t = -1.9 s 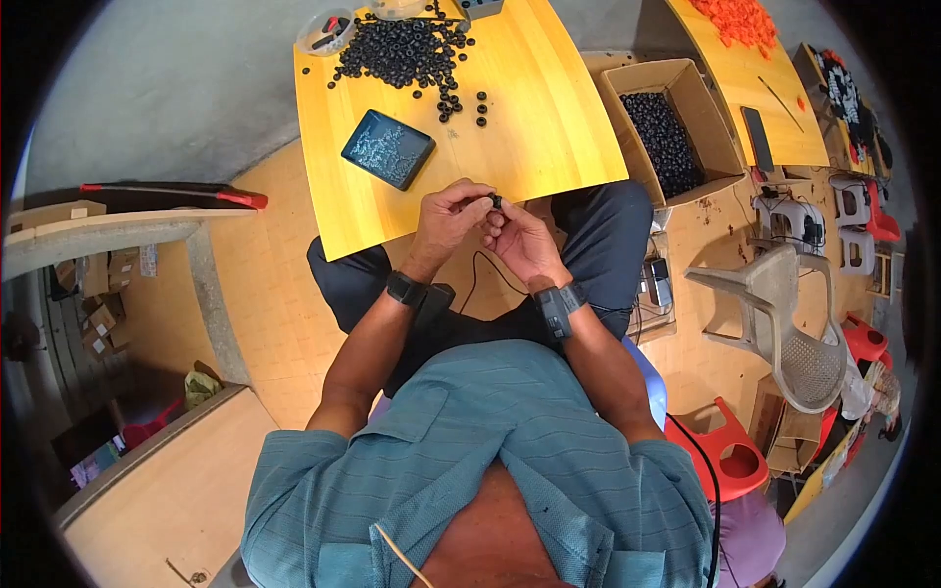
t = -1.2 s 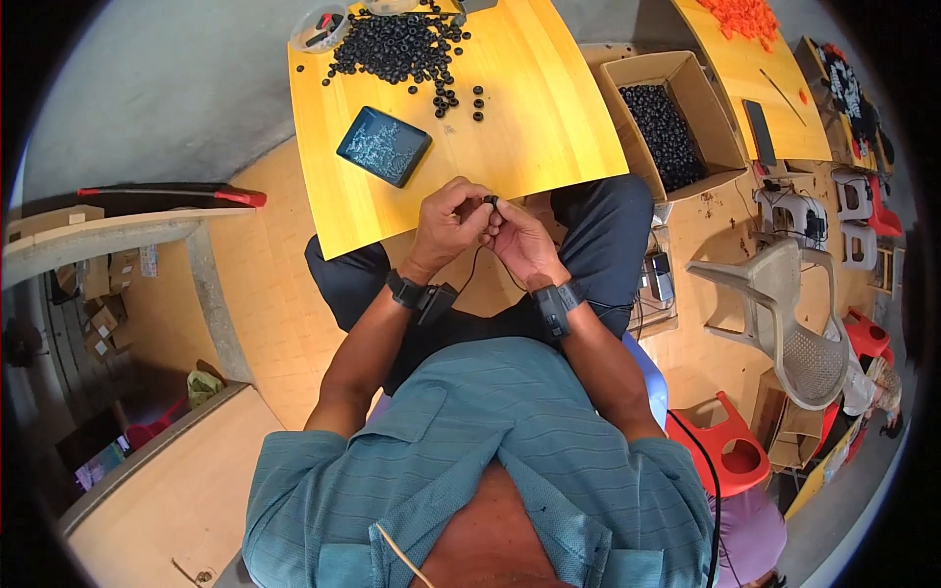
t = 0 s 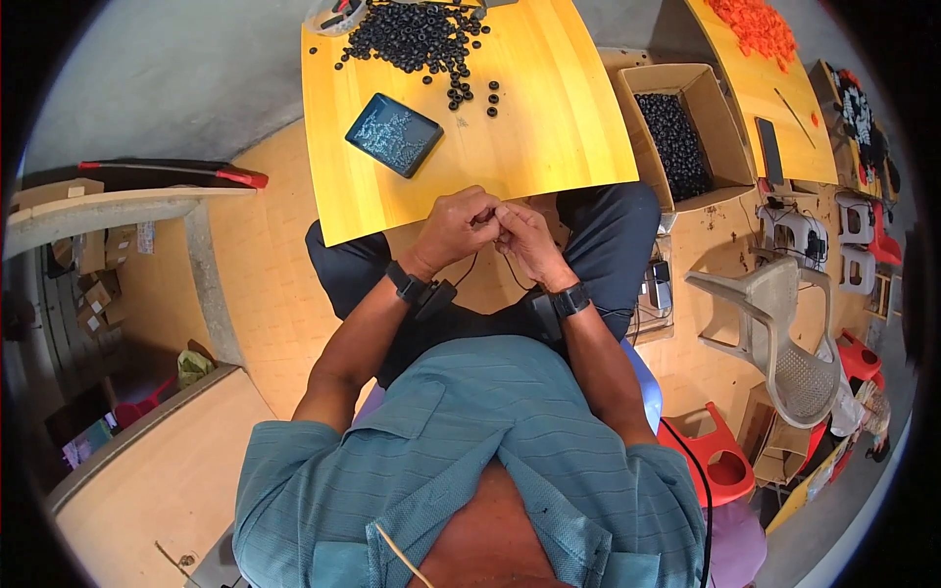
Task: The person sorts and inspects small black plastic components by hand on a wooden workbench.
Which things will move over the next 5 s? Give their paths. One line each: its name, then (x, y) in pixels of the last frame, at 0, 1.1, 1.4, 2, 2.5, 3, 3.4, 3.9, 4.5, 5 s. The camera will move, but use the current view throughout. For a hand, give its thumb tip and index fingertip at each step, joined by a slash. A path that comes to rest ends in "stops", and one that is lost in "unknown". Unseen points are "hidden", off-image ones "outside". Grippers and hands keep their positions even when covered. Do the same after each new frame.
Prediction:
small black plastic wheel: hidden hidden hidden hidden (503, 208) (520, 192) hidden hidden hidden hidden
left hand: (498, 217)/(496, 211) (495, 203)/(495, 220) (494, 204)/(495, 224) (489, 205)/(493, 219) (502, 220)/(505, 200) (503, 225)/(508, 203) (483, 236)/(485, 224) (420, 92)/(419, 90) (437, 75)/(443, 70) (419, 62)/(415, 64)
right hand: (500, 209)/(487, 218) (487, 219)/(478, 225) (485, 223)/(477, 227) (485, 225)/(479, 232) (518, 206)/(494, 205) (537, 188)/(514, 185) (684, 138)/(674, 131) (556, 173)/(535, 162) (553, 178)/(532, 172) (554, 177)/(535, 171)

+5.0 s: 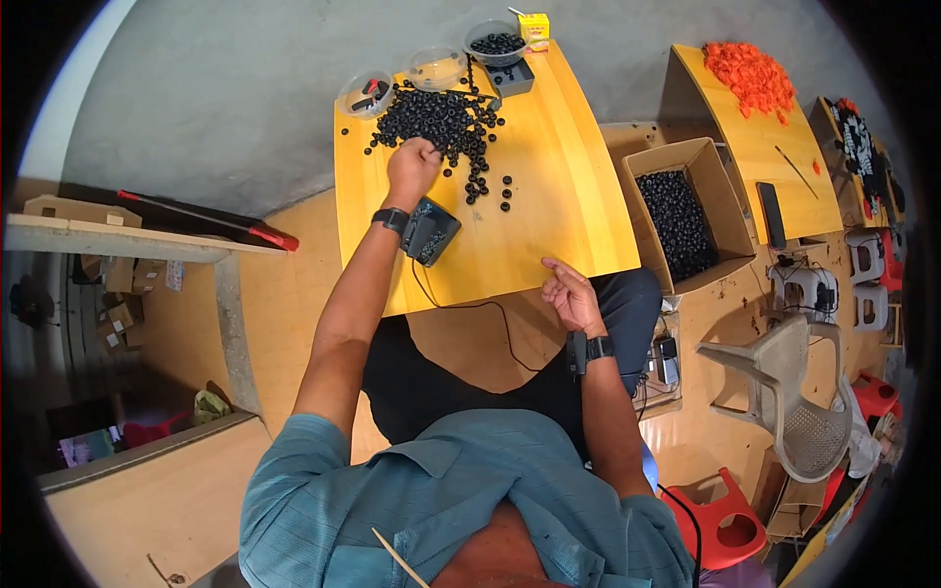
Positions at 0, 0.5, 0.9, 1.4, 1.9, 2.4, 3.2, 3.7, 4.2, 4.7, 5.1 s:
small black plastic wheel: hidden hidden hidden (508, 274) (536, 277) (520, 297) (539, 288) (604, 273) (599, 276) stops
left hand: (441, 154)/(438, 155) (455, 162)/(452, 160) (475, 183)/(468, 180) (504, 273)/(504, 268) (475, 258)/(471, 253) (512, 308)/(517, 288) (446, 251)/(444, 244) (441, 232)/(443, 226) stops
right hand: (563, 267)/(545, 261) (561, 268)/(544, 263) (554, 267)/(539, 260) (511, 285)/(507, 269) (542, 282)/(532, 275) (532, 300)/(520, 292) (545, 291)/(536, 290) (611, 276)/(601, 275) (607, 277)/(596, 274) (607, 280)/(596, 276) (600, 282)/(588, 277)

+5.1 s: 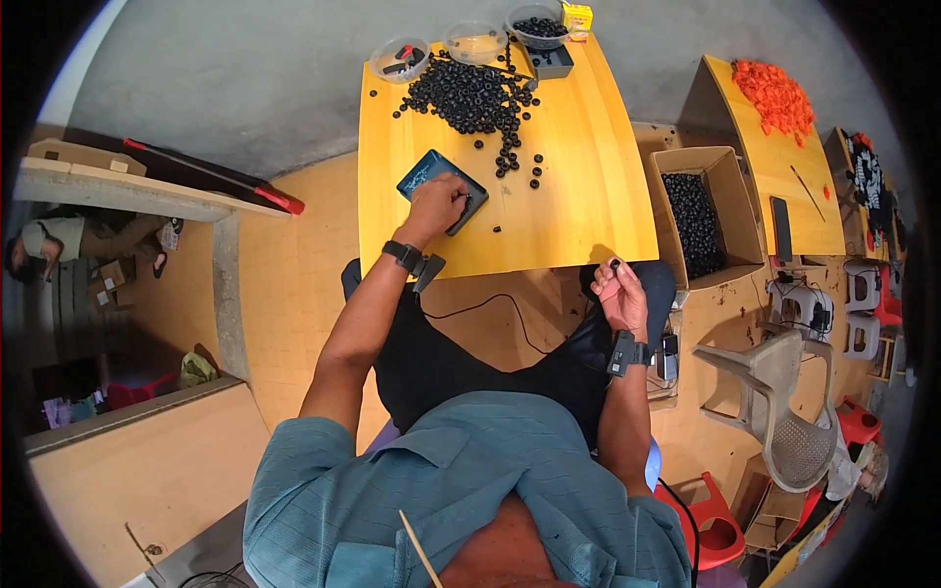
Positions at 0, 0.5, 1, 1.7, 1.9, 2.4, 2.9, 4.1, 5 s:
small black plastic wheel: (615, 265) (526, 258) (539, 274) (524, 270) (525, 271) (523, 280) (524, 283) (552, 276) (545, 278)
small black plastic cap: (497, 228) (497, 228) (497, 228) (497, 228) (497, 228) (497, 228) (497, 228) (545, 269) hidden
left hand: (460, 199)/(463, 194) (491, 233)/(491, 227) (451, 188)/(454, 183) (506, 257)/(511, 253) (515, 271)/(521, 267) (519, 282)/(534, 273) (519, 291)/(528, 278) (539, 274)/(544, 266) (538, 282)/(542, 276)
right hand: (621, 267)/(610, 260) (536, 259)/(523, 256) (546, 273)/(533, 273) (534, 271)/(518, 269) (534, 273)/(518, 269) (534, 279)/(518, 273) (534, 284)/(517, 276) (562, 278)/(546, 269) (554, 281)/(541, 272)

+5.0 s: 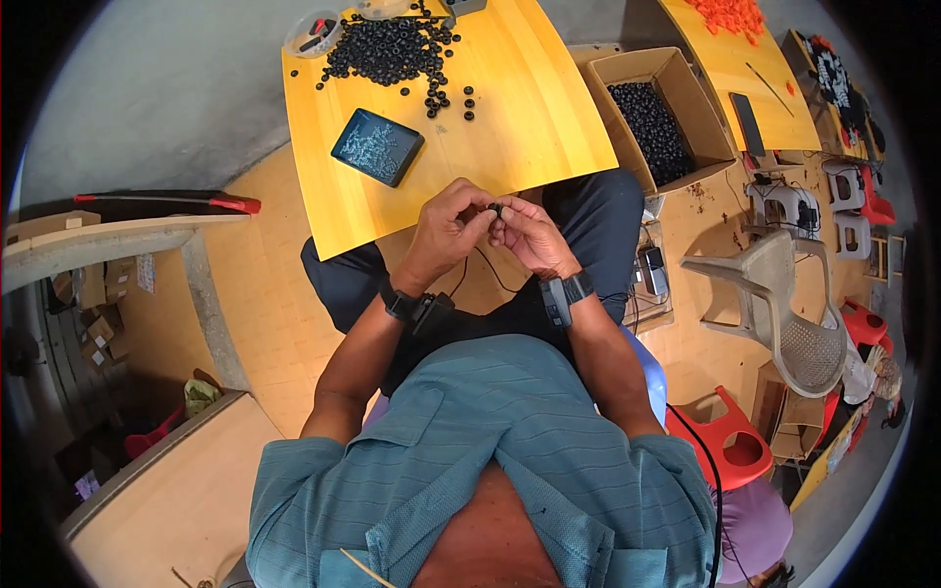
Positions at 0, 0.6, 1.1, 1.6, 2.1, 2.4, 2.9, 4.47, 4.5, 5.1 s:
left hand: (489, 213)/(491, 206) (490, 218)/(495, 208) (491, 214)/(489, 205) (485, 208)/(483, 192) (516, 207)/(508, 183) (521, 200)/(509, 193) (513, 204)/(507, 199) (427, 184)/(426, 186) (417, 169)/(415, 169) (416, 100)/(409, 93)
right hand: (507, 209)/(491, 204) (505, 211)/(489, 206) (498, 209)/(481, 205) (530, 201)/(500, 199) (521, 202)/(493, 192) (511, 207)/(491, 198) (506, 214)/(487, 205) (663, 118)/(656, 121) (658, 116)/(651, 117) (535, 187)/(518, 182)

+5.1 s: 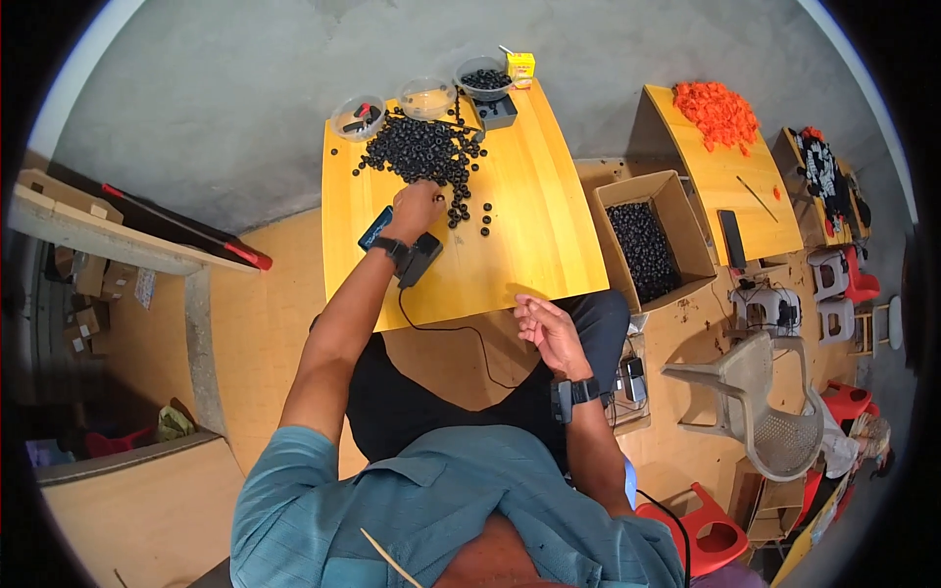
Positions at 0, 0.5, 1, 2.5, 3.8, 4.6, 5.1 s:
small black plastic wheel: (438, 197) (493, 300) (490, 313) (493, 310) (497, 320) (539, 299) (584, 293)
left hand: (439, 204)/(433, 196) (498, 304)/(494, 294) (485, 315)/(486, 304) (478, 309)/(476, 306) (490, 323)/(494, 313) (417, 241)/(418, 239) (378, 172)/(379, 168)
right hand: (534, 301)/(519, 295) (505, 298)/(495, 296) (503, 308)/(492, 309) (504, 306)/(489, 308) (507, 317)/(494, 318) (547, 298)/(535, 301) (593, 295)/(581, 295)

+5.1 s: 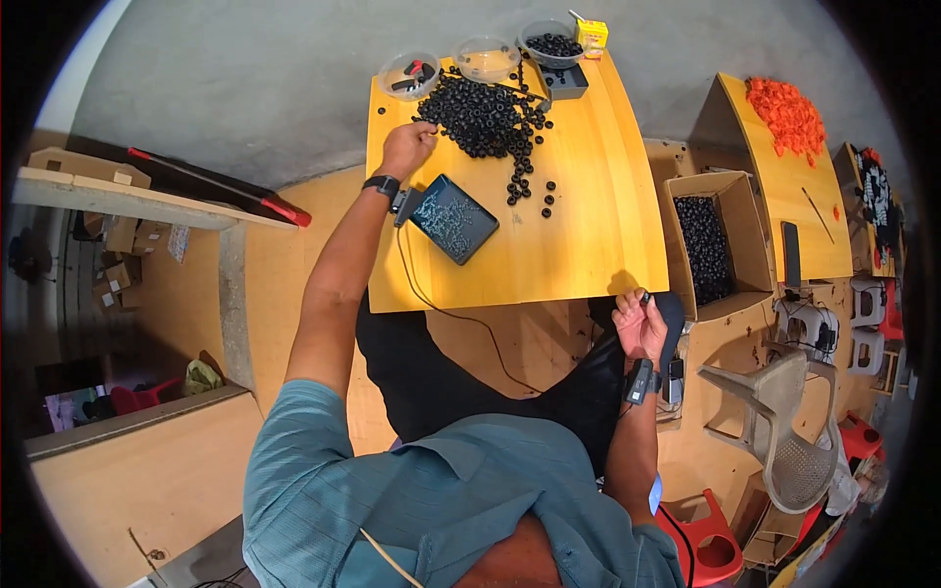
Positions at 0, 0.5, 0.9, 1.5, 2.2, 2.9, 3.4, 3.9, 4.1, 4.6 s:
small black plastic wheel: (645, 297) (634, 293) (593, 300) (575, 315) (562, 315) (548, 309) (546, 315) stops
small black plastic cap: (435, 132) (497, 200) (566, 287) (558, 298) (547, 311) (541, 302) (539, 308) (535, 312) stops
left hand: (432, 137)/(433, 132) (436, 138)/(436, 135) (555, 289)/(563, 280) (556, 322)/(562, 310) (543, 322)/(549, 313) (537, 309)/(544, 302) (536, 316)/(542, 308) (533, 323)/(536, 312) stops
right hand: (652, 299)/(641, 297) (646, 299)/(634, 299) (604, 301)/(589, 300) (586, 315)/(572, 316) (574, 314)/(556, 311) (561, 310)/(543, 305) (560, 316)/(541, 313) (558, 321)/(533, 316) stops

